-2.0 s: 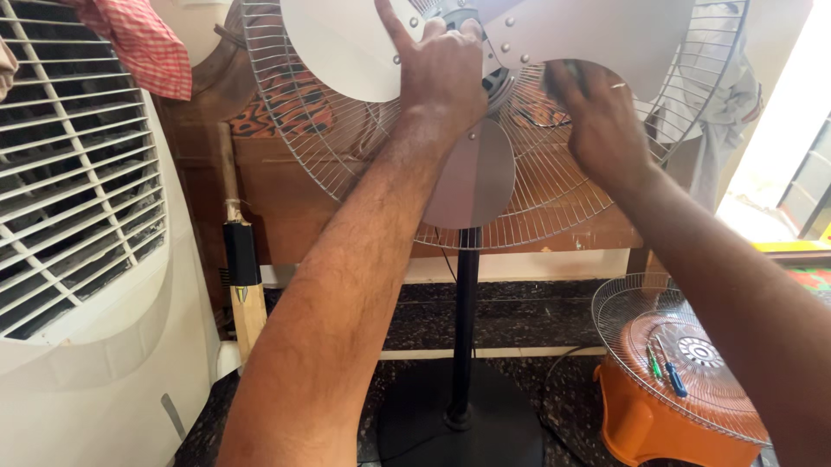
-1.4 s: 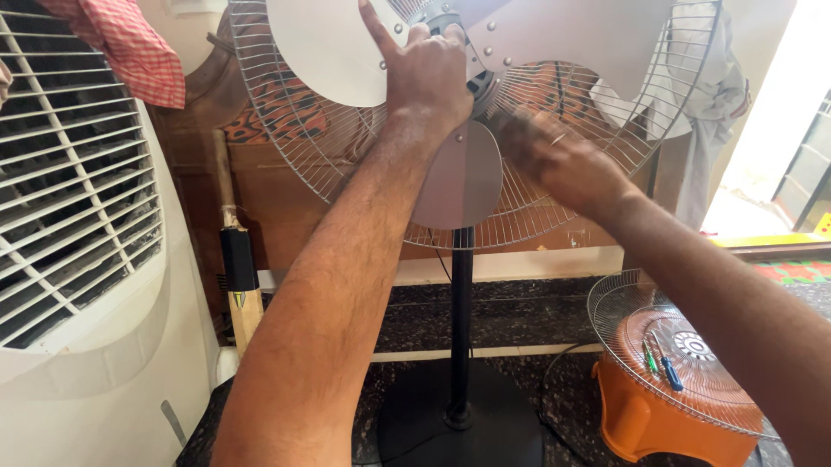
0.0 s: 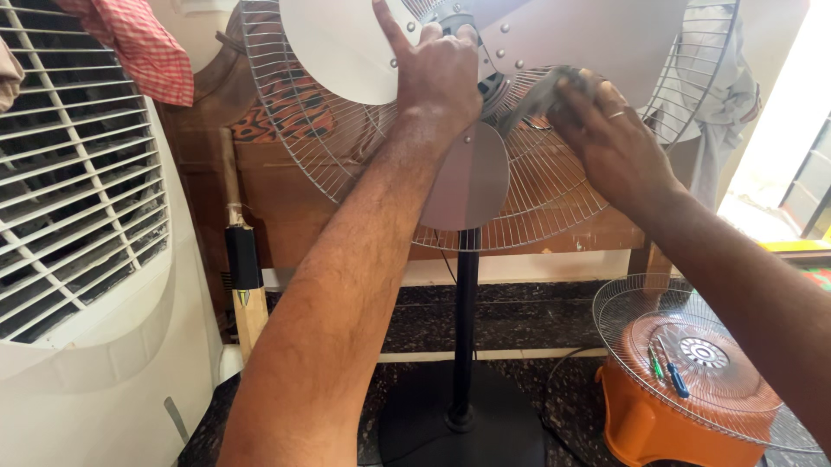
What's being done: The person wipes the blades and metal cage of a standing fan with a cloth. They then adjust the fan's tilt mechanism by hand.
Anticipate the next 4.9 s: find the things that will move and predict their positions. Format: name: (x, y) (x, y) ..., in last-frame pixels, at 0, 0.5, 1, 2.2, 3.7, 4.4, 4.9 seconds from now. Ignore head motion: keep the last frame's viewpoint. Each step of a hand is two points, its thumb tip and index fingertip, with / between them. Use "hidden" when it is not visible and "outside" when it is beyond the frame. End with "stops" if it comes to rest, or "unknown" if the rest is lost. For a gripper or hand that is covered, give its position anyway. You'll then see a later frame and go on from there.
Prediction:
grey cleaning cloth: (548, 93) (533, 164) (526, 133) (465, 233) (417, 205) (403, 204) (414, 190)
three-blade metal fan rotor: (454, 58) (456, 60) (455, 58) (442, 76) stops
left hand: (447, 70)/(457, 41) (452, 77)/(457, 50) (454, 83)/(460, 40) (444, 237)/(405, 185) (423, 222)/(423, 191) (379, 214)/(389, 189) (415, 216)/(417, 187)
right hand: (592, 129)/(545, 103) (559, 180)/(530, 160) (539, 151)/(509, 137) (472, 224)/(470, 216) (435, 218)/(427, 178) (460, 229)/(430, 204) (454, 229)/(430, 200)

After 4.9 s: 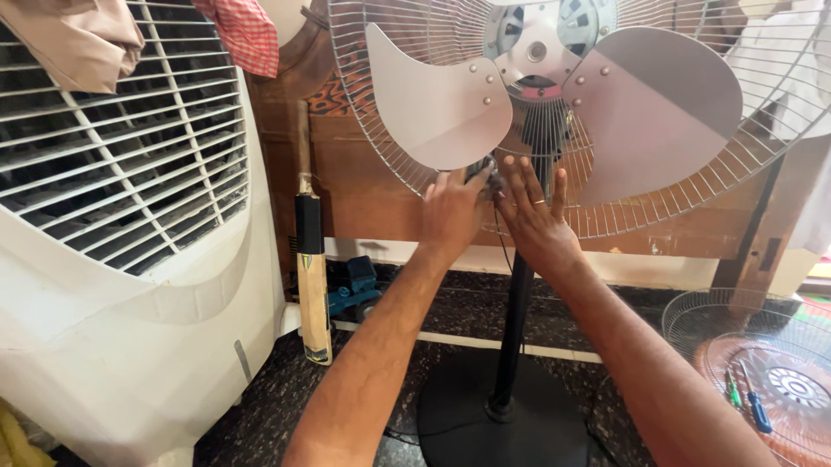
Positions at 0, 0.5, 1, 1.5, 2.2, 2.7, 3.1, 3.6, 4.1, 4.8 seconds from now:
grey cleaning cloth: (484, 174) (491, 167) (454, 182) (449, 187) (470, 199) (437, 185) (468, 192) (469, 188) (472, 199) (473, 200)
left hand: (482, 201)/(487, 171) (492, 193)/(503, 154) (454, 206)/(447, 189) (434, 201)/(436, 199) (473, 222)/(467, 216) (425, 188)/(417, 183) (493, 232)/(469, 197) (436, 226)/(459, 195) (443, 214)/(456, 208) (450, 230)/(475, 198)
right hand: (521, 218)/(499, 185) (521, 220)/(497, 184) (525, 222)/(496, 191) (527, 221)/(498, 191) (533, 223)/(501, 191) (534, 222)/(501, 192) (539, 225)/(504, 193) (534, 224)/(503, 192) stops

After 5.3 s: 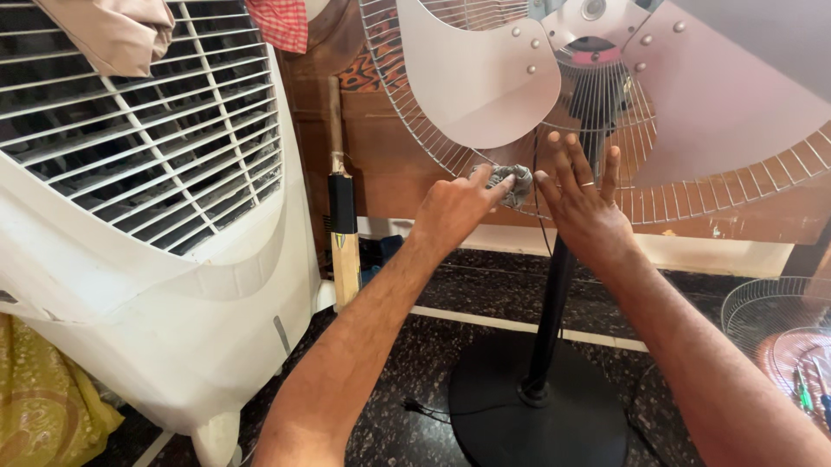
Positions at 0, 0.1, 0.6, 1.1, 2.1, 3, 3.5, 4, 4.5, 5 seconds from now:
grey cleaning cloth: (510, 183) (510, 185) (480, 177) (424, 139) (410, 122) (505, 169) (544, 186) (617, 155) outside outside
left hand: (488, 208)/(506, 179) (494, 209)/(502, 183) (452, 180)/(462, 163) (422, 140)/(418, 126) (408, 133)/(402, 113) (519, 213)/(529, 201) (535, 197)/(547, 163) (583, 105)/(602, 69) outside (641, 1)/outside
right hand: (570, 205)/(542, 172) (568, 205)/(541, 172) (577, 207)/(543, 174) (579, 207)/(540, 173) (573, 204)/(541, 171) (570, 204)/(543, 170) (546, 218)/(560, 139) (678, 115)/(632, 104) outside outside

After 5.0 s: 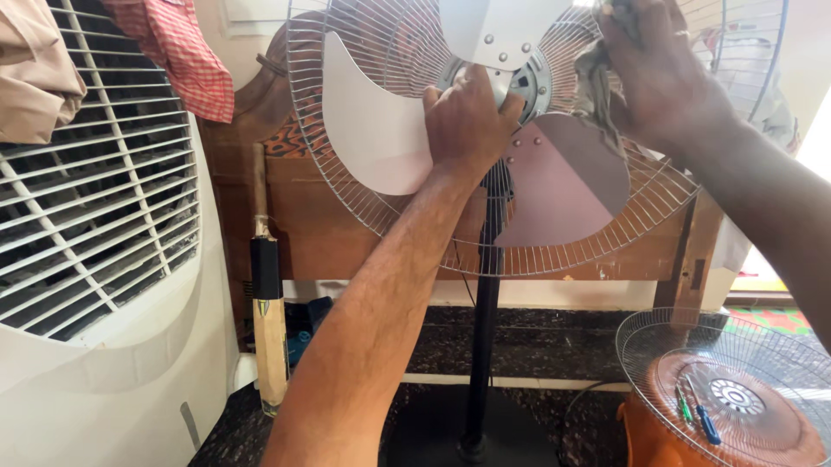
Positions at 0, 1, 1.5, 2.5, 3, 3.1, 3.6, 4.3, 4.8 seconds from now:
grey cleaning cloth: (600, 71) (590, 39) (623, 131) (606, 152) (705, 70) (697, 83) (671, 114) (673, 118) (624, 120)
right hand: (604, 89)/(604, 20) (572, 109)/(547, 71) (646, 162)/(607, 142) (628, 182)/(605, 167) (682, 138)/(673, 98) (667, 167)/(668, 98) (677, 142)/(673, 117) (678, 138)/(670, 97) (656, 131)/(614, 78)

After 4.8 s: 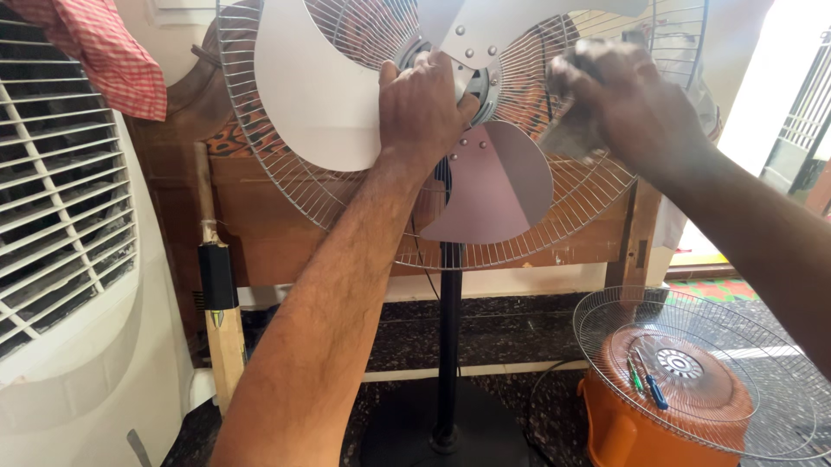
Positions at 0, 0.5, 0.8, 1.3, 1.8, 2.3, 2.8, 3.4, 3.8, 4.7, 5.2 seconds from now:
grey cleaning cloth: (571, 110) (546, 105) (590, 137) (563, 116) (612, 118) (542, 104) (574, 70) (636, 59) (681, 52) (663, 94) (704, 78)
left hand: (472, 96)/(439, 77) (464, 93)/(440, 73) (470, 107)/(449, 71) (454, 80)/(455, 77) (461, 78)/(462, 85) (461, 87)/(457, 103) (461, 88)/(457, 103) (466, 87)/(463, 98) (464, 89)/(458, 102) (456, 86)/(450, 100) (457, 89)/(453, 104)
right hand: (601, 120)/(559, 69) (558, 126)/(513, 99) (595, 189)/(572, 172) (575, 163)/(536, 150) (614, 147)/(582, 119) (563, 70)/(538, 64) (577, 125)/(564, 146) (673, 54)/(651, 39) (725, 25)/(699, 29) (695, 93)/(676, 99) (738, 54)/(713, 47)

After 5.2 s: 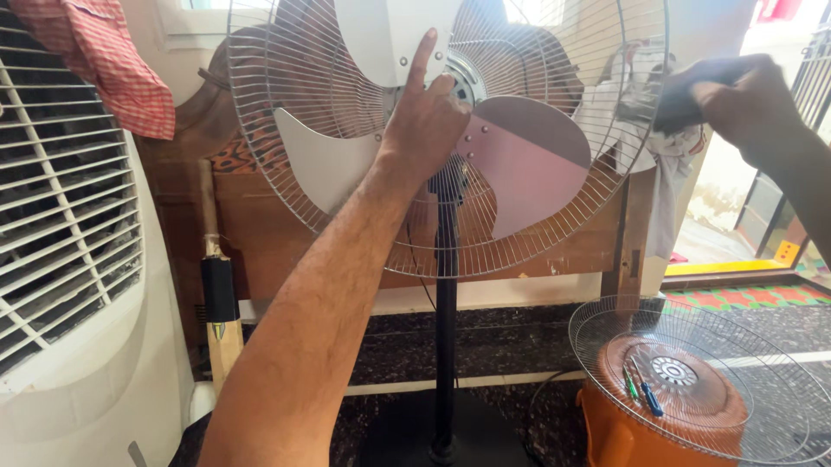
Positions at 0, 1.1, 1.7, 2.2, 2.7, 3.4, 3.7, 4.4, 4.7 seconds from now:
grey cleaning cloth: (669, 101) (651, 66) (688, 58) (628, 127) (594, 185) (589, 213) (597, 214) (668, 329) (660, 359)
three-blade metal fan rotor: (434, 108) (436, 114) (439, 112) (432, 111) (425, 107) (417, 129) stops
left hand: (446, 112)/(442, 126) (473, 117)/(453, 112) (468, 114)/(457, 109) (457, 119)/(452, 107) (446, 122)/(442, 114) (499, 186)/(531, 156) (570, 285)/(602, 242) (628, 360)/(651, 309) (625, 365)/(645, 318)
right hand: (697, 81)/(675, 74) (655, 108)/(619, 88) (703, 60)/(688, 61) (635, 181)/(626, 136) (601, 225)/(597, 196) (587, 251)/(584, 220) (589, 266)/(593, 241) (661, 335)/(659, 331) (644, 366)/(658, 357)

